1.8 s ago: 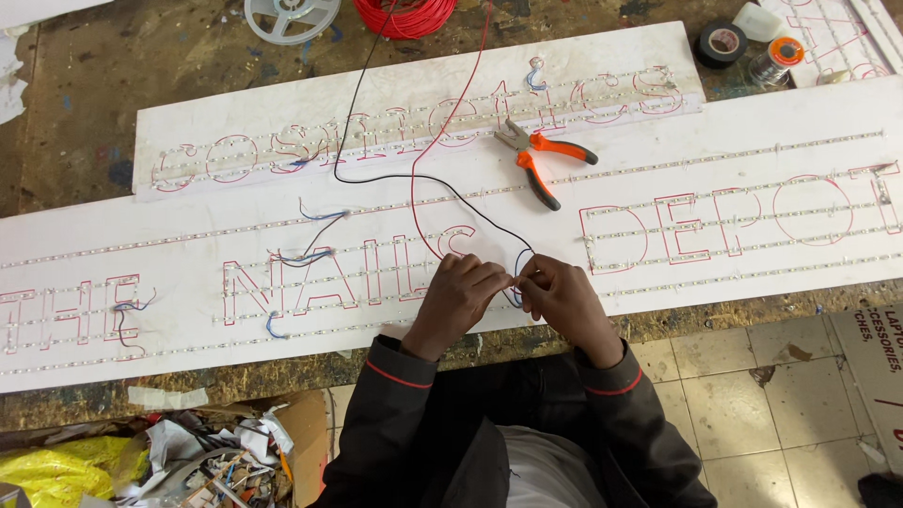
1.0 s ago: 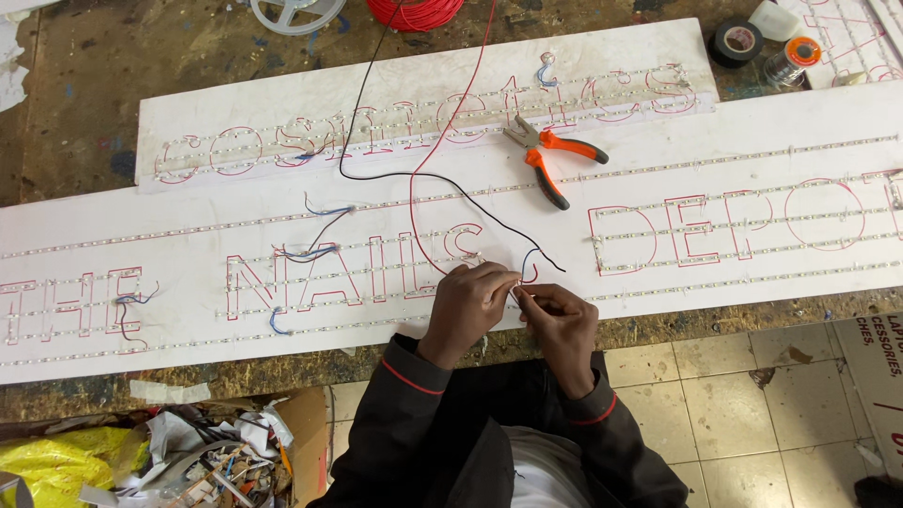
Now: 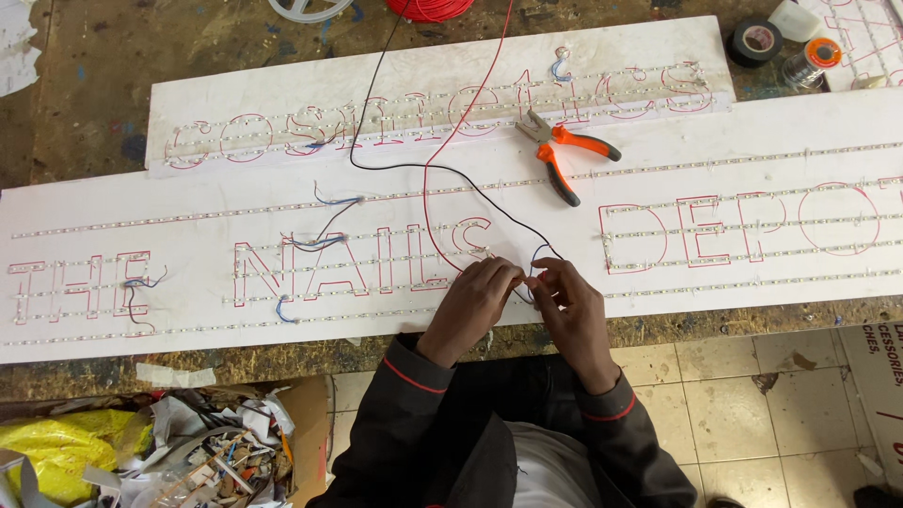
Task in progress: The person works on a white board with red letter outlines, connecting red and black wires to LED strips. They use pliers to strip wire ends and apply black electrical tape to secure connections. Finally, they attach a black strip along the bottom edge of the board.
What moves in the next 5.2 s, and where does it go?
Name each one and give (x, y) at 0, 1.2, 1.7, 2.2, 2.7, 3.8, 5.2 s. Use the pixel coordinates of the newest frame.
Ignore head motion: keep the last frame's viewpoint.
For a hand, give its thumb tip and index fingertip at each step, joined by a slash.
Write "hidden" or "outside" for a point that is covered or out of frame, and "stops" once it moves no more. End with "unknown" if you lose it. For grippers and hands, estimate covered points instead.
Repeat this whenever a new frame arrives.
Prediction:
right hand: (535, 280)/(535, 267) (533, 283)/(533, 284) (536, 278)/(529, 272) (532, 281)/(523, 275) (528, 281)/(525, 289) (539, 270)/(543, 267) (520, 285)/(522, 285)

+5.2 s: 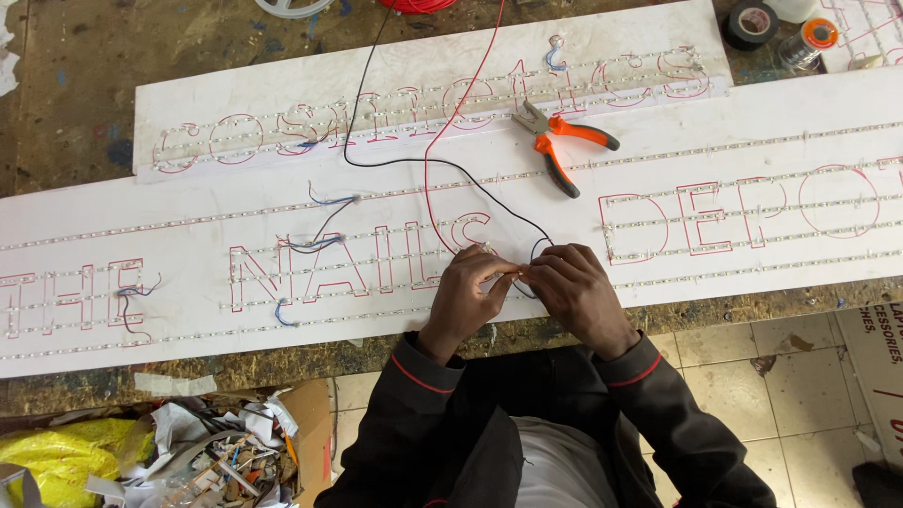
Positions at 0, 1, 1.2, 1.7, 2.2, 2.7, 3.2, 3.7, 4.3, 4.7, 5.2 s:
black electrical tape roll: (751, 24) (751, 24) (751, 24) (751, 24) (751, 24) (751, 24) (751, 24) (751, 24) (756, 21) (631, 122) (500, 254)
long red wire: (426, 158) (445, 159) (446, 158) (442, 153) (440, 161) (442, 158) (450, 154) (442, 148) (443, 145) (458, 139) (458, 139)
left hand: (519, 272)/(525, 270) (525, 270)/(529, 267) (530, 273)/(532, 266) (523, 273)/(528, 269) (525, 276)/(532, 270) (539, 268)/(534, 273) (537, 264)/(540, 263) (523, 263)/(527, 260) (526, 273)/(534, 253) (499, 255)/(510, 235) (492, 249)/(496, 214)
right hand: (521, 278)/(523, 278) (533, 275)/(528, 271) (536, 269)/(530, 268) (538, 266)/(529, 286) (528, 276)/(531, 269) (538, 267)/(544, 271) (553, 246)/(552, 265) (533, 258)/(533, 258) (729, 32)/(737, 21) (657, 132)/(636, 133) (523, 273)/(506, 252)

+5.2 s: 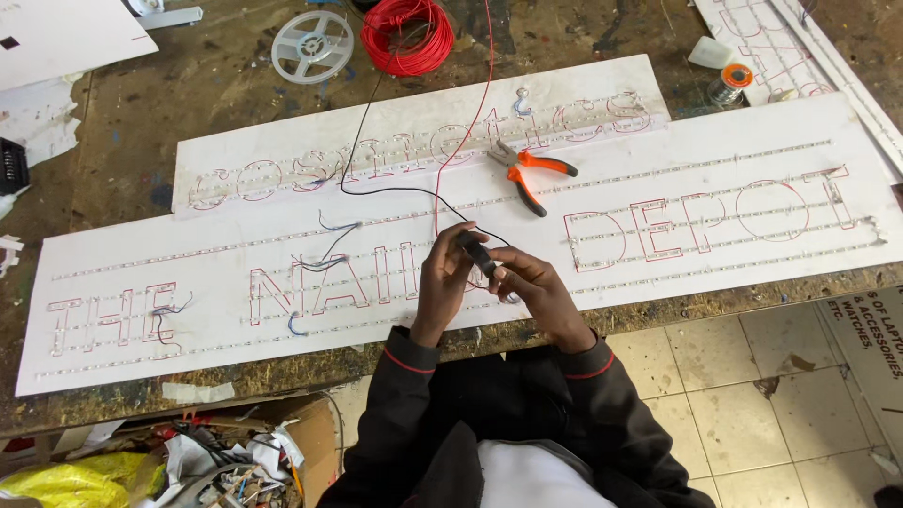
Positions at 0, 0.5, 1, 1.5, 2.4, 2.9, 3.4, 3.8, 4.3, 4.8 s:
black electrical tape roll: (478, 254) (488, 177) (484, 189) (492, 185) (492, 178) (493, 177) (492, 179) (495, 187) (488, 181) (487, 184)
left hand: (472, 251)/(473, 221) (480, 175)/(481, 152) (481, 178)/(487, 160) (483, 180)/(485, 157) (484, 179)/(496, 175) (496, 178)/(503, 198) (485, 183)/(491, 194) (488, 185)/(486, 166) (485, 178)/(494, 177) (488, 178)/(486, 167)
right hand: (499, 271)/(486, 255) (498, 200)/(488, 189) (500, 214)/(493, 179) (494, 217)/(492, 195) (498, 200)/(490, 181) (501, 194)/(493, 180) (504, 189)/(493, 181) (507, 184)/(495, 184) (504, 188)/(493, 180) (498, 190)/(488, 197)

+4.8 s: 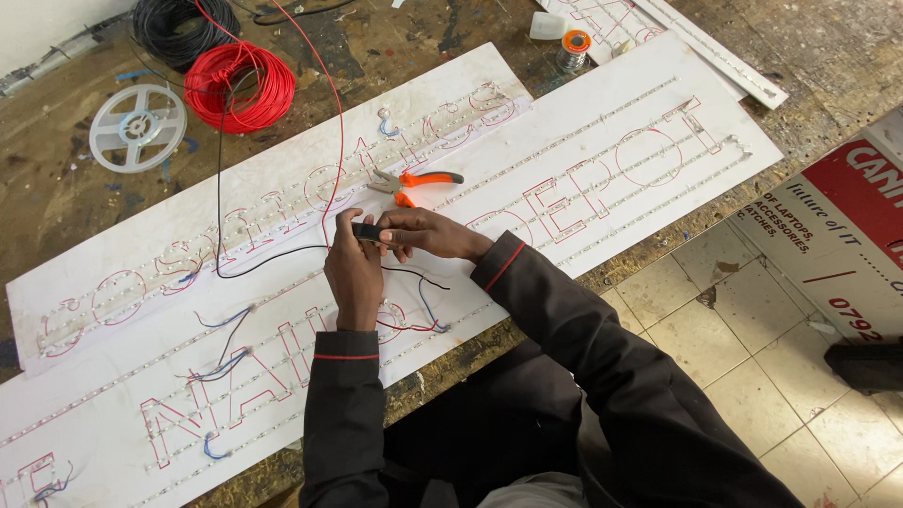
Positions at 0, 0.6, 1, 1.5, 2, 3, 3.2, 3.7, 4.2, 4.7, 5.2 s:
black electrical tape roll: (368, 231) (369, 237) (371, 237) (373, 234) (365, 236) (374, 240) (393, 229) stops
left hand: (368, 224)/(362, 213) (365, 227)/(361, 216) (364, 230)/(366, 220) (368, 237)/(372, 220) (359, 240)/(363, 222) (390, 247)/(367, 214) (391, 239)/(393, 203) (419, 248)/(397, 204) (409, 235)/(388, 198) stops
right hand: (379, 235)/(374, 244) (381, 238)/(374, 249) (381, 229)/(381, 250) (377, 229)/(388, 247) (372, 241)/(375, 257) (390, 243)/(366, 235) (408, 240)/(400, 247) (393, 227)/(377, 235) (396, 217)/(376, 219) (412, 237)/(401, 239) (392, 225)/(376, 229)

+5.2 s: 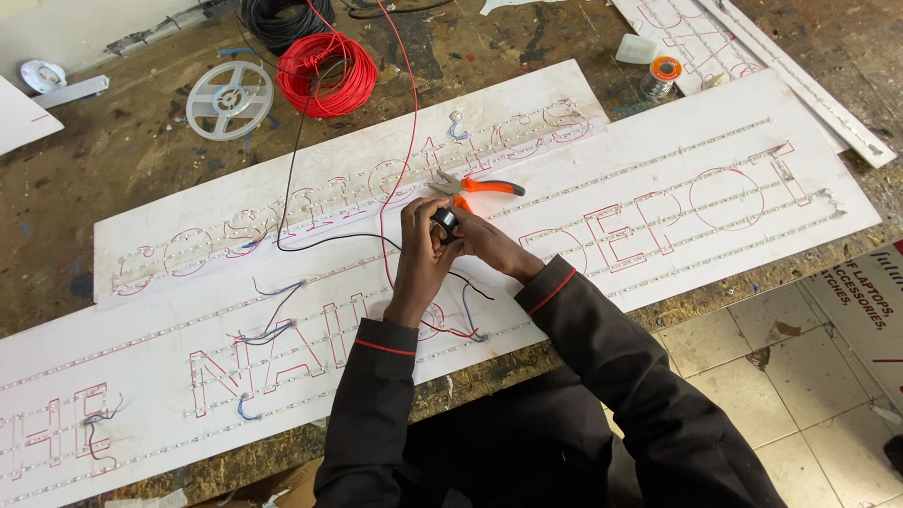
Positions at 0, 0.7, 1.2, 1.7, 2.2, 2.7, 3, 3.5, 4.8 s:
black electrical tape roll: (443, 223) (443, 224) (436, 215) (438, 202) (440, 210) (447, 203) (437, 209) (445, 209) (475, 424)
left hand: (463, 240)/(448, 201) (463, 242)/(445, 201) (460, 231)/(430, 181) (430, 217)/(430, 211) (424, 220)/(428, 225) (439, 221)/(433, 200) (426, 216)/(426, 217) (430, 225)/(431, 226) (289, 418)/(296, 416)
right hand: (446, 225)/(430, 226) (455, 221)/(434, 207) (456, 221)/(442, 227) (447, 236)/(427, 198) (435, 234)/(428, 219) (436, 226)/(431, 214) (431, 232)/(432, 222) (447, 230)/(445, 214) (493, 439)/(487, 429)

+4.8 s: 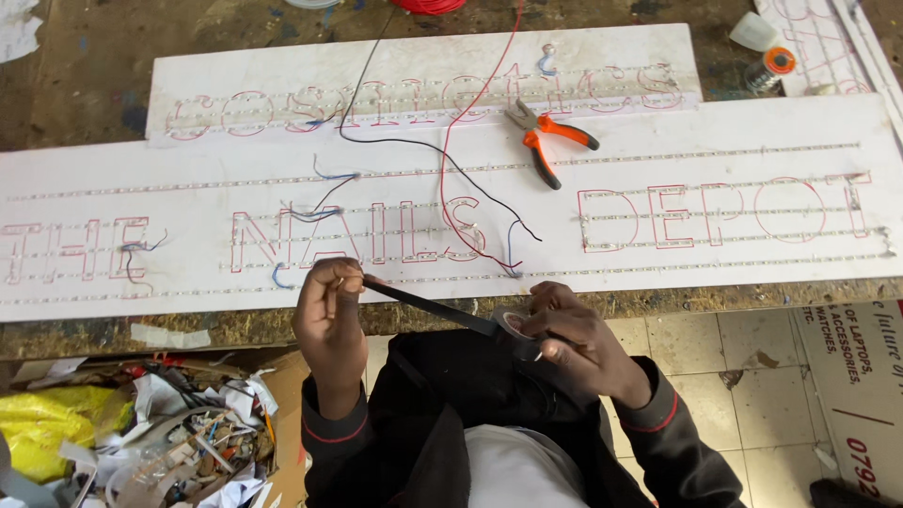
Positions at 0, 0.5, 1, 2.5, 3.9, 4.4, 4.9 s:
black electrical tape roll: (516, 332) (541, 308) (655, 299) (656, 287) (638, 276) stops
left hand: (349, 279)/(355, 279) (272, 256)/(276, 252) (152, 302)/(158, 295) (224, 305)/(231, 307) (234, 296)/(216, 303) (251, 302)/(250, 292) (295, 319)/(283, 295)
right hand: (536, 346)/(522, 341) (530, 308)/(552, 313) (671, 276)/(661, 304) (648, 261)/(649, 287) (632, 253)/(626, 274) stops

